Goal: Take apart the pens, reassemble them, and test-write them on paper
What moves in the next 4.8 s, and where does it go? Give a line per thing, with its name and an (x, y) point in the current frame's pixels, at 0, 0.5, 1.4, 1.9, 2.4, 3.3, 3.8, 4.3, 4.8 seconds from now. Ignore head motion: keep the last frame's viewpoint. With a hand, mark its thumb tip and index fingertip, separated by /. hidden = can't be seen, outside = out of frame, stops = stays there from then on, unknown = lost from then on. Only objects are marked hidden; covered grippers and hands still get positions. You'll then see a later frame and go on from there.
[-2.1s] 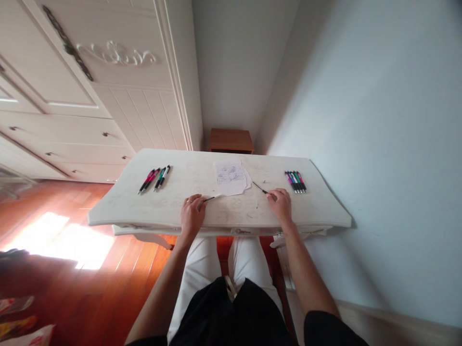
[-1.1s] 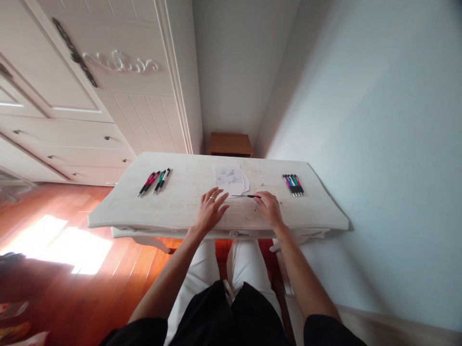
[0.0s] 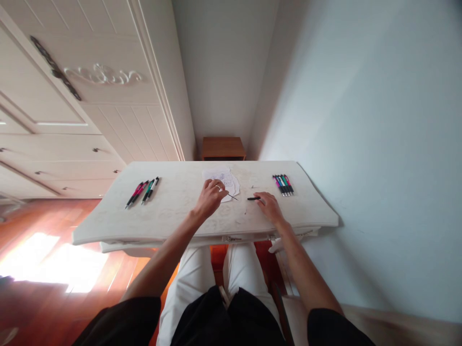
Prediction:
white pen barrel with black end: hidden (200, 213) (200, 213) (204, 211) (201, 203) (194, 208) stops
left hand: (225, 192)/(229, 195) (229, 195)/(231, 197) (228, 204)/(231, 202) (200, 212)/(198, 204) (194, 203)/(197, 205) (182, 210)/(180, 204) (170, 216)/(160, 230) (174, 216)/(166, 231) (168, 214)/(161, 232)
right hand: (257, 200)/(253, 195) (242, 201)/(240, 197) (256, 195)/(253, 193) (251, 205)/(250, 198) (249, 207)/(246, 200) (258, 206)/(256, 203) (265, 217)/(264, 223) (264, 218)/(266, 227) (266, 217)/(259, 220)

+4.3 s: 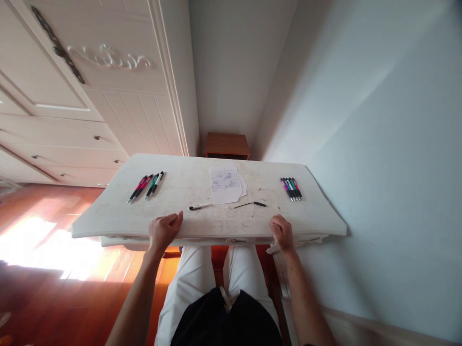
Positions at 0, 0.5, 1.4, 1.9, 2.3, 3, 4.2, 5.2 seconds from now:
white pen barrel with black end: (199, 207) (199, 207) (199, 207) (199, 207) (199, 207) (185, 200) (200, 208) (200, 211)
left hand: (180, 214)/(171, 230) (174, 212)/(165, 230) (176, 213)/(171, 230) (177, 213)/(172, 231) (183, 211)/(176, 221) (187, 204)/(188, 202) (198, 212)/(197, 210) (200, 213)/(200, 211)
right hand: (273, 223)/(276, 232) (275, 221)/(268, 225) (273, 225)/(268, 230) (272, 223)/(266, 226) (272, 223)/(266, 226) (268, 220)/(263, 222) (221, 204)/(220, 204) (221, 207)/(219, 204)

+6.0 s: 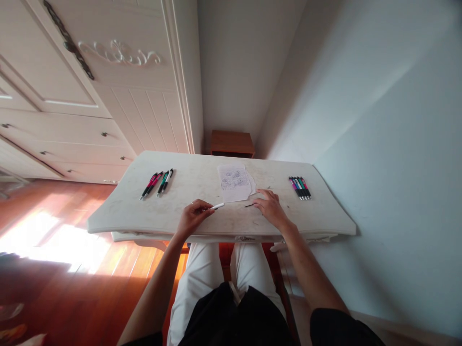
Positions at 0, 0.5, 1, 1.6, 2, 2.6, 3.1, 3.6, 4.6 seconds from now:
thin ink refill: (251, 205) (246, 202) (239, 202) (229, 205) (228, 206) (227, 208) (226, 208) (231, 205) (232, 206)
right hand: (256, 204)/(253, 205) (252, 199)/(250, 202) (244, 198)/(243, 200) (232, 201)/(231, 203) (234, 202)/(232, 206) (231, 204)/(230, 208) (228, 205)/(229, 210) (244, 204)/(241, 197) (262, 203)/(260, 204)

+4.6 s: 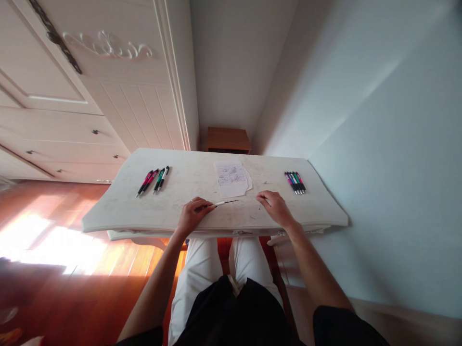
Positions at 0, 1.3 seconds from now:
right hand: (259, 198)/(257, 199) (235, 204)/(233, 203)

